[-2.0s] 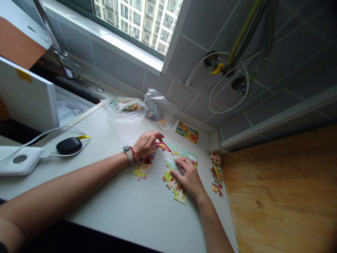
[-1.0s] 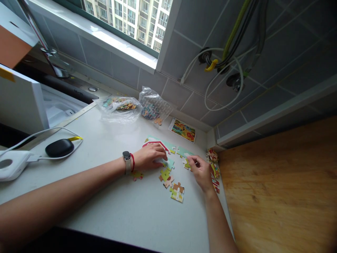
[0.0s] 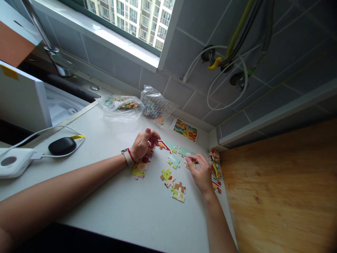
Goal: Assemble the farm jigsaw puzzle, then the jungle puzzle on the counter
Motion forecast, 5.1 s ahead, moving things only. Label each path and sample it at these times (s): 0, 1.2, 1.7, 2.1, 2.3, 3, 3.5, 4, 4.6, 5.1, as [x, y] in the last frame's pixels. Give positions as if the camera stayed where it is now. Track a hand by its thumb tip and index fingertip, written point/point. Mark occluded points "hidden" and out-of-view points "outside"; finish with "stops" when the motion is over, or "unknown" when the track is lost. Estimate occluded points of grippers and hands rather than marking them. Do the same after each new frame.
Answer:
pale blue sky puzzle piece: [174, 161] [174, 161] [174, 161] [174, 161] [174, 161] [171, 163] [169, 166] [171, 168] stops
green grass and cow puzzle piece: [168, 179] [170, 162] [161, 165] [172, 151] [171, 150] [169, 141] [169, 133] [178, 143] [178, 163] [173, 172]
left hand: [149, 128]/[160, 141] [162, 146]/[165, 155] [160, 143]/[164, 152] [166, 149]/[169, 147] [169, 158]/[174, 147] [167, 153]/[171, 136] [162, 142]/[168, 128] [166, 160]/[175, 140] [168, 166]/[177, 162] [170, 163]/[171, 164]
right hand: [188, 158]/[187, 159] [174, 170]/[173, 163] [166, 173]/[164, 170] [178, 167]/[174, 160] [179, 168]/[173, 162] [171, 167]/[168, 160] [174, 168]/[169, 162] [201, 154]/[200, 151] [175, 170]/[176, 157] [184, 160]/[185, 151]

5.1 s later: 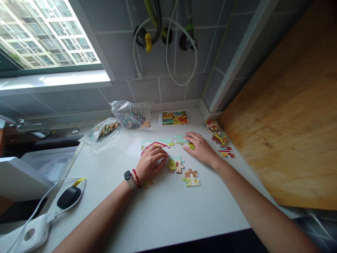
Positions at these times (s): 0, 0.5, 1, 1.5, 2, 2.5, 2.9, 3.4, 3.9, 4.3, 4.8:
pale blue sky puzzle piece: [177, 160] [179, 160] [181, 169] [183, 173] stops
green grass and cow puzzle piece: [175, 165] [177, 165] [179, 177] [182, 181] stops
brown and green fence puzzle piece: [192, 179] [192, 179] [192, 179] [198, 184] stops
red and pink cow puzzle piece: hidden hidden [211, 125] [211, 126] [210, 126] [208, 124] [166, 161] [164, 161] [167, 163] [165, 159] [163, 162]
pink puzzle piece with brown spot: hidden hidden hidden hidden hidden hidden hidden [211, 128] [212, 128] [193, 137] [178, 157]
left hand: [168, 159]/[171, 158] [173, 172]/[177, 162] [173, 180]/[176, 172] [175, 183]/[177, 176] [173, 174]/[175, 171] [170, 165]/[173, 165] [170, 164]/[173, 159] [166, 168]/[169, 154] [169, 168]/[173, 157] [170, 162]/[168, 153] [166, 169]/[169, 156]
right hand: [184, 147]/[181, 138] [198, 134]/[197, 124] [209, 128]/[209, 128] [208, 127]/[212, 131] [209, 128]/[210, 126] [204, 128]/[205, 122] [180, 150]/[173, 144] [210, 130]/[207, 125] [209, 129]/[209, 125] [187, 143]/[189, 131] [177, 167]/[173, 154]

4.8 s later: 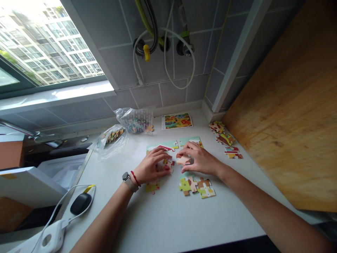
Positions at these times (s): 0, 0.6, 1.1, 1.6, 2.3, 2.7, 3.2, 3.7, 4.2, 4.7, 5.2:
cow puzzle piece with several spots: hidden hidden hidden [214, 129] [172, 155] [170, 161] [189, 150] [188, 160] [188, 160] [195, 142] [203, 140]
left hand: [171, 173]/[173, 159] [175, 166]/[173, 158] [176, 165]/[173, 160] [164, 158]/[172, 153] [164, 156]/[169, 152] [174, 165]/[173, 152] [175, 169]/[179, 160] [174, 168]/[178, 167] stops
right hand: [182, 171]/[178, 157] [180, 168]/[183, 163] [181, 169]/[176, 161] [214, 128]/[215, 125] [183, 154]/[181, 147] [178, 164]/[174, 155] [193, 155]/[190, 145] [194, 168]/[186, 156] [196, 167]/[187, 155] [197, 146]/[196, 138] [211, 130]/[217, 124]

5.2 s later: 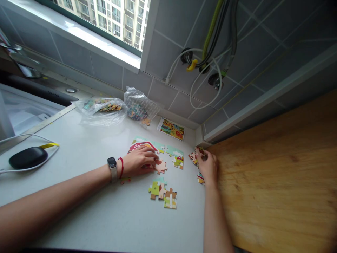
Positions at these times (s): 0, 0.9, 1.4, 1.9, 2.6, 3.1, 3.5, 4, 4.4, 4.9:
pink puzzle piece with brown spot: [161, 167] [161, 167] [161, 167] [158, 168] [156, 180] [156, 180] [155, 178] [157, 180] [154, 181] [160, 180]
brown and pink cow puzzle piece: [201, 152] [169, 156] [166, 159] [157, 160] [152, 162] [158, 164] stops
left hand: [154, 169]/[156, 168] [154, 167]/[157, 166] [155, 171]/[157, 165] [147, 165]/[156, 155] [150, 163]/[156, 155] [154, 166]/[153, 167] [155, 164]/[154, 166] [153, 165]/[153, 166] stops
right hand: [196, 152]/[202, 150] [171, 160]/[171, 151] [167, 164]/[167, 154] [155, 170]/[157, 157] [155, 171]/[155, 162] [162, 171]/[164, 172] [157, 187]/[163, 177] [167, 179]/[165, 176] [154, 189]/[158, 176] [164, 187]/[161, 177]

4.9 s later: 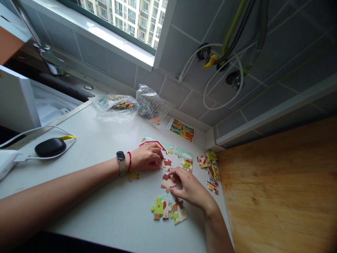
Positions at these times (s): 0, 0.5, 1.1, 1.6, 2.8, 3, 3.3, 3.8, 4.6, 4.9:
pink puzzle piece with brown spot: [168, 182] [169, 182] [177, 169] [174, 171] [176, 171] [179, 173] [180, 186] [182, 190] stops
left hand: [160, 165]/[160, 166] [159, 166]/[159, 165] [158, 167]/[160, 166] [157, 167]/[160, 167] [159, 151]/[166, 149] [158, 151]/[167, 148] [151, 152]/[166, 148] [160, 161]/[166, 159] stops
right hand: [172, 189]/[169, 179] [171, 188]/[172, 179] [179, 174]/[174, 164] [176, 175]/[171, 166] [178, 176]/[174, 163] [180, 177]/[177, 165] [181, 190]/[182, 179] [216, 157]/[219, 154] [198, 161]/[202, 158] [200, 163]/[204, 159]

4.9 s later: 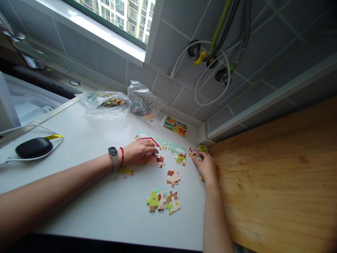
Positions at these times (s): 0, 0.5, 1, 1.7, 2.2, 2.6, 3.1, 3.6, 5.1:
cow puzzle piece with several spots: [194, 153] [194, 151] [193, 150] [167, 166] [167, 166] [167, 166] [167, 164] [166, 164] [168, 168]
left hand: [154, 155]/[158, 155] [155, 168]/[159, 159] [155, 166]/[159, 158] [154, 166]/[162, 150] [155, 165]/[161, 152] [155, 165]/[159, 156] [154, 164]/[158, 157] [154, 165]/[158, 157] [156, 153]/[158, 154]
right hand: [193, 157]/[196, 153] [192, 153]/[193, 150] [192, 152]/[193, 147] [171, 174]/[163, 161] [171, 171]/[163, 167] [170, 171]/[163, 165] [164, 168]/[162, 159] [165, 169]/[162, 159] [171, 172]/[174, 171]

